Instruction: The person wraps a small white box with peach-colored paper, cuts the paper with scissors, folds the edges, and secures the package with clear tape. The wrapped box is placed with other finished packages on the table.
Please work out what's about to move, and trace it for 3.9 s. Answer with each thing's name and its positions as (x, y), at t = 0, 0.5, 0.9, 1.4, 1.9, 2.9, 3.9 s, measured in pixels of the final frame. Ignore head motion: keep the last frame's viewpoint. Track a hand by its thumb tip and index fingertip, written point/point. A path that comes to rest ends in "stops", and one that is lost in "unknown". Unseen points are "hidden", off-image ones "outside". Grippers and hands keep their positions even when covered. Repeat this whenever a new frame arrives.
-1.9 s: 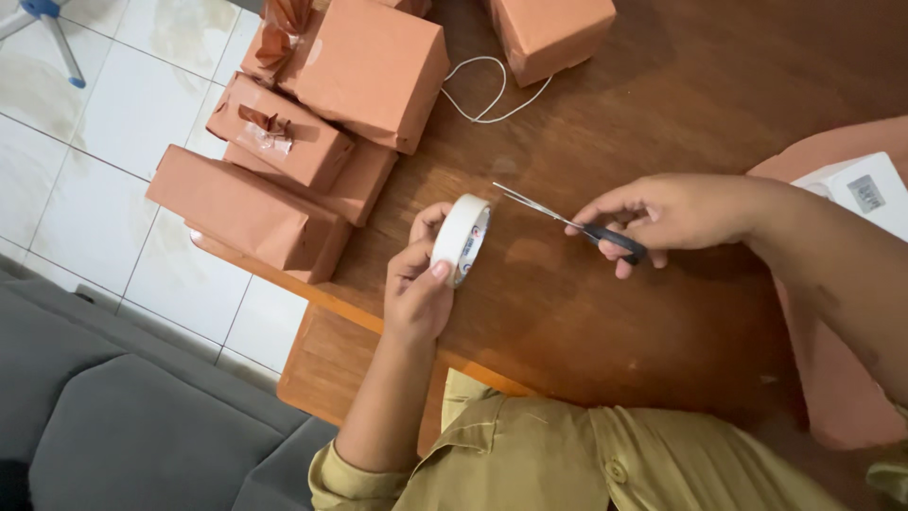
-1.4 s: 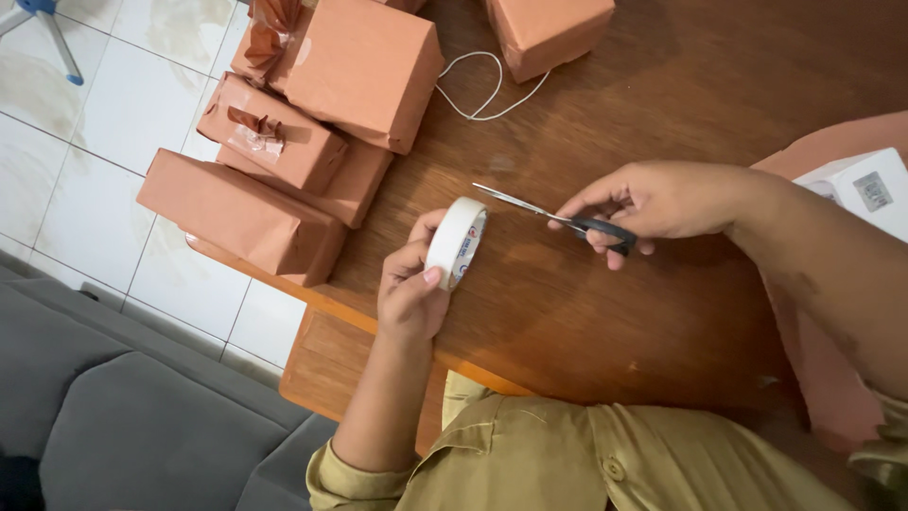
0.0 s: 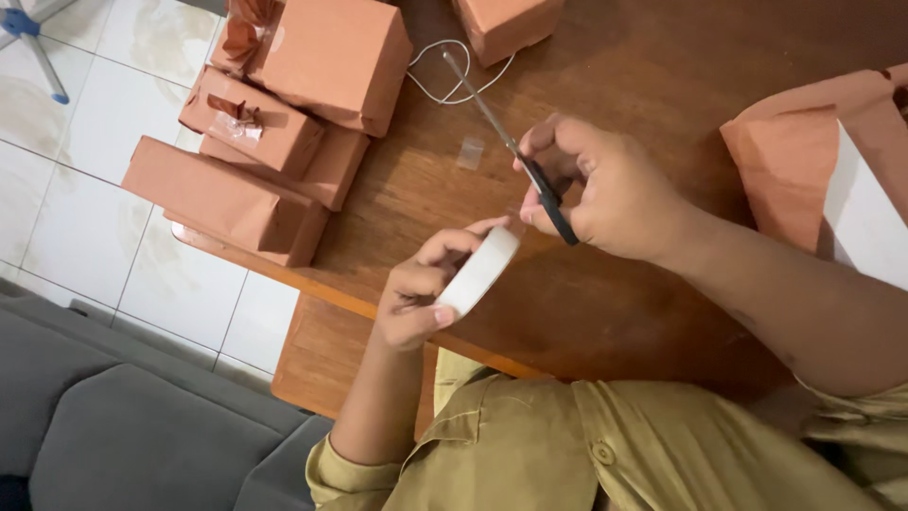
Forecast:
roll of clear tape: (478, 273) (480, 231) (479, 230) (481, 245) (488, 251) (520, 277) (516, 256)
black-handled scissors: (518, 153) (533, 74) (477, 116) (567, 138) (568, 195) (533, 171) (549, 94)
left hand: (445, 315)/(441, 314) (470, 243)/(475, 264) (485, 236)/(485, 240) (484, 245)/(493, 236) (495, 254)/(476, 229) (526, 281)/(504, 241) (508, 196)/(531, 212)
right hand: (524, 217)/(522, 162) (536, 128)/(545, 74) (515, 147)/(502, 110) (577, 190)/(583, 141) (582, 228)/(581, 221) (563, 218)/(559, 172) (566, 137)/(581, 99)

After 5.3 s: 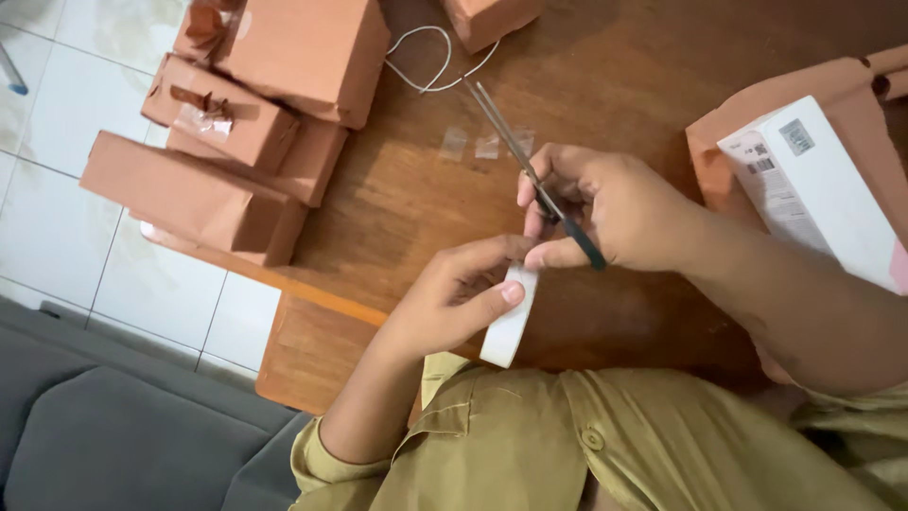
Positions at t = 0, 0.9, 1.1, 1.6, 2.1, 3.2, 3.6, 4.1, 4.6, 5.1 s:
roll of clear tape: (509, 314) (470, 304) (457, 259) (430, 268) (426, 267) (421, 288) (421, 286) (406, 292) (410, 319) (415, 317)
black-handled scissors: (539, 187) (488, 161) (447, 123) (440, 131) (448, 116) (448, 125) (471, 163) (401, 77) (462, 143) (459, 136)
large peach wrapped box: (309, 51) (309, 51) (309, 51) (309, 51) (309, 51) (317, 63) (316, 71) stops
left hand: (517, 286)/(538, 259) (470, 251)/(487, 258) (449, 206)/(467, 212) (432, 247)/(418, 222) (431, 266)/(412, 199) (418, 243)/(436, 232) (413, 244)/(431, 230) (399, 249)/(416, 231) (412, 289)/(434, 278) (415, 288)/(436, 280)
right hand: (534, 265)/(526, 203) (504, 211)/(496, 172) (472, 173)/(460, 128) (458, 181)/(455, 139) (456, 186)/(455, 139) (463, 180)/(474, 129) (491, 230)/(501, 176) (374, 133)/(388, 75) (454, 223)/(455, 180) (458, 203)/(459, 166)

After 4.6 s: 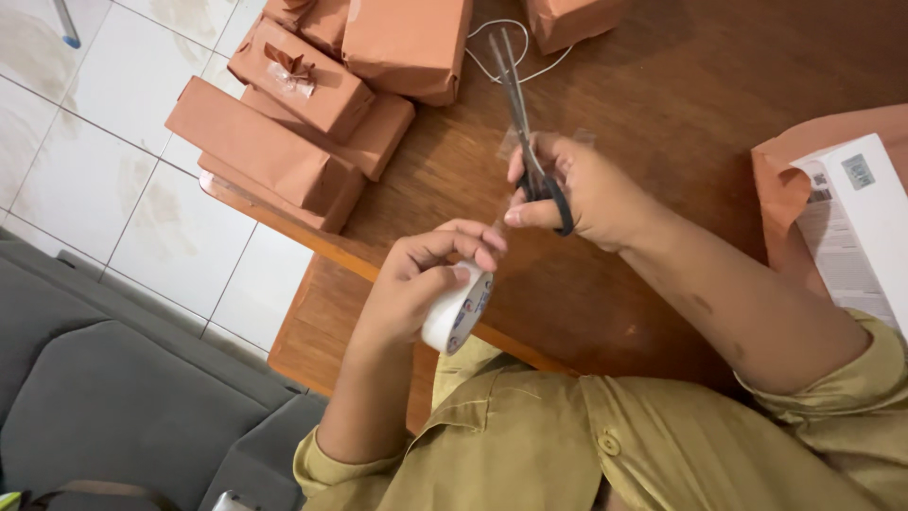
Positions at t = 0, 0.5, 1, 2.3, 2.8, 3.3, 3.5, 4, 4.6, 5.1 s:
roll of clear tape: (458, 308) (460, 307) (457, 288) (463, 271) (461, 277) (496, 301) (498, 290) (513, 286) (513, 267) (504, 263)
black-handled scissors: (526, 142) (525, 135) (508, 117) (566, 228) (569, 221) (559, 164) (559, 162) (551, 104) (522, 141) (609, 230)
left hand: (463, 278)/(486, 270) (463, 278)/(485, 273) (460, 248)/(479, 241) (468, 227)/(485, 226) (462, 235)/(480, 231) (507, 276)/(523, 263) (507, 271)/(494, 243) (491, 248)/(522, 231) (511, 230)/(519, 226) (494, 228)/(512, 226)
right hand: (508, 220)/(512, 178) (515, 200)/(519, 164) (510, 175)/(507, 138) (570, 263)/(581, 259) (573, 256)/(578, 250) (539, 224)/(549, 185) (542, 217)/(543, 176) (548, 164)/(556, 114) (541, 177)/(550, 141) (616, 268)/(621, 257)

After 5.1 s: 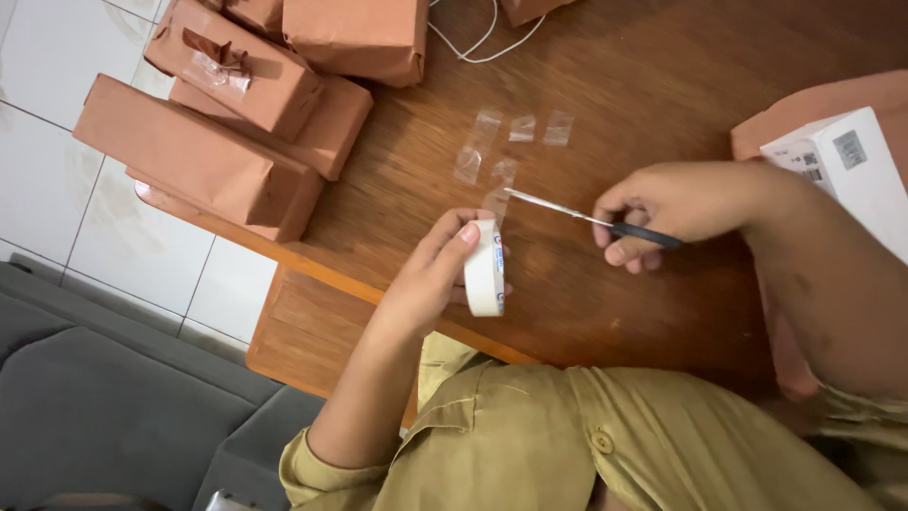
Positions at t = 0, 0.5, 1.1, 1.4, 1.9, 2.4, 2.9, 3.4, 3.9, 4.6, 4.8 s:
roll of clear tape: (485, 267) (492, 291) (507, 304) (519, 270) (525, 266) (523, 265) (500, 280) (415, 178) (382, 182) stops
black-handled scissors: (597, 221) (610, 195) (657, 147) (518, 109) (571, 112) (638, 210) (612, 216) (602, 119) (597, 73) (649, 88) (649, 88)
small white box: (854, 173) (854, 173) (854, 173) (854, 173) (854, 173) (854, 173) (854, 173) (854, 173) (854, 173) (888, 210) (851, 208)
peach wrapping paper sheet: (830, 199) (830, 199) (830, 199) (830, 199) (830, 199) (830, 199) (830, 199) (830, 199) (830, 199) (811, 212) (802, 206)
left hand: (472, 228)/(492, 221) (482, 253)/(507, 227) (513, 280)/(519, 245) (514, 223)/(532, 220) (514, 213)/(533, 217) (509, 210)/(531, 216) (491, 227)/(508, 210) (434, 190)/(410, 109) (465, 170)/(438, 90) (691, 231)/(731, 210) (697, 231)/(708, 219)
right hand: (606, 264)/(610, 250) (611, 251)/(593, 217) (595, 195)/(614, 154) (541, 143)/(530, 106) (582, 171)/(601, 121) (631, 250)/(643, 241) (611, 249)/(618, 232) (594, 159)/(634, 118) (601, 101)/(616, 65) (771, 270)/(833, 217) (713, 321)/(784, 257)

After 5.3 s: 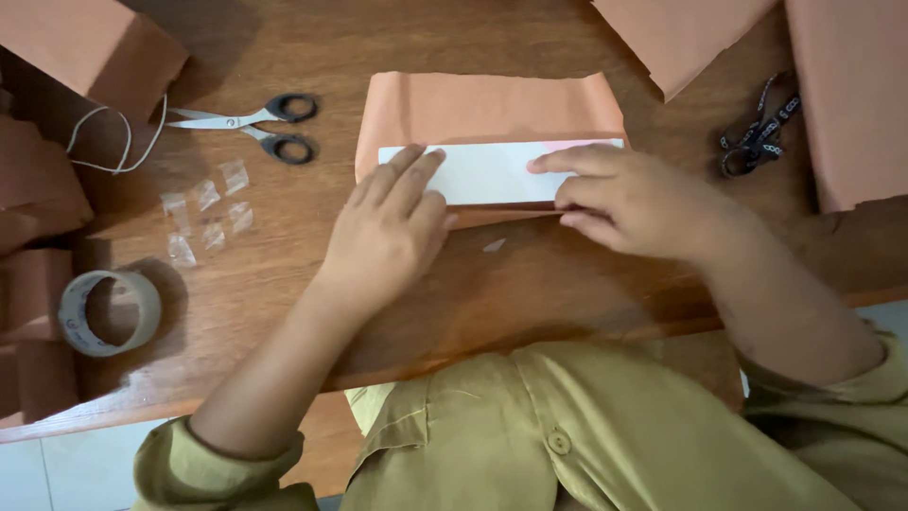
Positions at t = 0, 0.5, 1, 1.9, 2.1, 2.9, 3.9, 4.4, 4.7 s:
small white box: (499, 172) (532, 179) (521, 202) (525, 198) (505, 203) (488, 211) (499, 222) (512, 193) (506, 194)
peach wrapping paper sheet: (490, 139) (497, 158) (504, 170) (502, 164) (488, 168) (491, 176) (484, 197) (484, 157) (480, 156)
left hand: (449, 215)/(433, 202) (462, 216)/(445, 204) (437, 224)/(436, 201) (445, 222)/(440, 193) (441, 223)/(435, 203) (410, 253)/(427, 187) (452, 274)/(454, 196) (449, 246)/(451, 168) (465, 259)/(441, 167)
right hand: (564, 223)/(573, 213) (623, 197)/(632, 186) (650, 220)/(625, 145) (595, 198)/(591, 165) (542, 244)/(530, 174) (528, 251)/(506, 190) (514, 256)/(512, 192) (550, 230)/(559, 227) (540, 219)/(536, 204)

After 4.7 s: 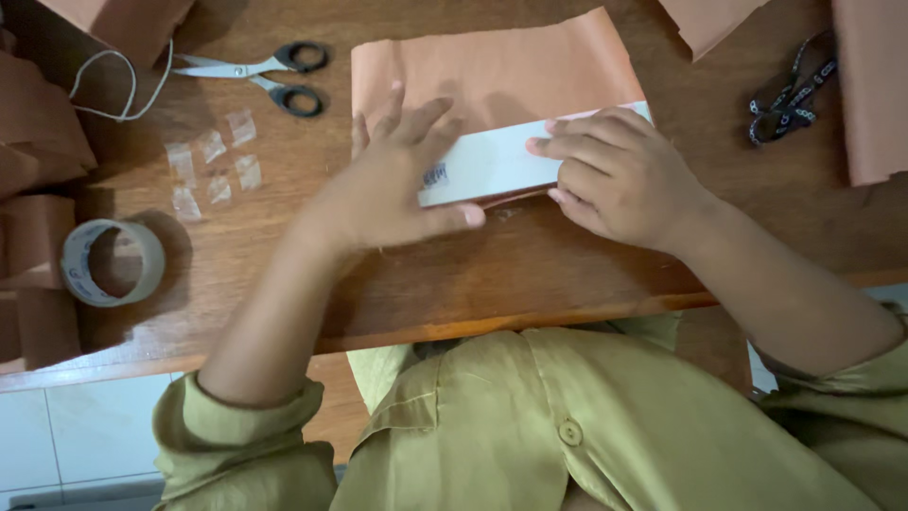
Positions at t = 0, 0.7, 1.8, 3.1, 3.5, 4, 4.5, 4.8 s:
small white box: (522, 156) (525, 158) (493, 181) (487, 167) (493, 164) stops
peach wrapping paper sheet: (497, 114) (508, 104) (450, 134) (447, 120) (457, 116) stops
small piece of clear tape: (248, 172) (248, 172) (248, 185) (405, 223) (419, 211) (420, 199) hidden hidden
left hand: (476, 224)/(456, 127) (462, 205)/(457, 192) (279, 200)/(263, 179) (396, 214)/(402, 205) (401, 219)/(404, 194) (408, 207)/(397, 196) (387, 245)/(404, 213) (378, 243)/(392, 219)
right hand: (557, 184)/(553, 167) (584, 188)/(566, 163) (440, 206)/(409, 161) (444, 223)/(458, 211) (450, 196)/(462, 193) (446, 196)/(466, 183) (446, 198)/(483, 179) (468, 195)/(472, 171)

